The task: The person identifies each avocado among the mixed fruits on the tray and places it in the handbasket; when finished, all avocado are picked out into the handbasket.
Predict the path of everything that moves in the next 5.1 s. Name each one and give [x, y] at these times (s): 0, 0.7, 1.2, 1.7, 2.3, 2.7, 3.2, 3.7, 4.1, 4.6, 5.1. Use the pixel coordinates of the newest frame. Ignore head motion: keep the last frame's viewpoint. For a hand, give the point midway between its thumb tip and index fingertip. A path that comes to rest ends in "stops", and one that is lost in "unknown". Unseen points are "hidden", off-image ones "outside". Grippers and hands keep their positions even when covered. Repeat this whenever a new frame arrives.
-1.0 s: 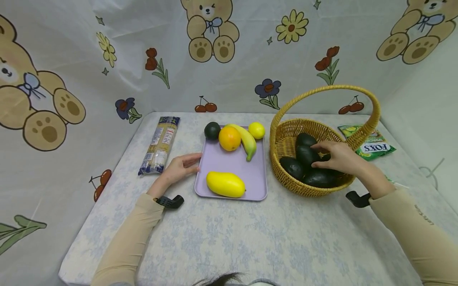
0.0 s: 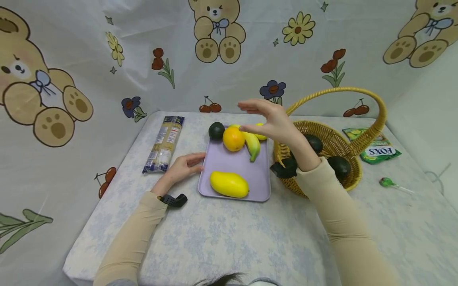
dark green avocado: [216, 131] [216, 131] [216, 131] [216, 131] [215, 131] [215, 132] [214, 130] [209, 115] [208, 113] [247, 131] [303, 147]
right hand: [244, 117] [222, 108] [213, 116] [216, 121] [216, 127] [217, 128] [215, 127] [210, 112] [210, 109] [250, 128] [306, 145]

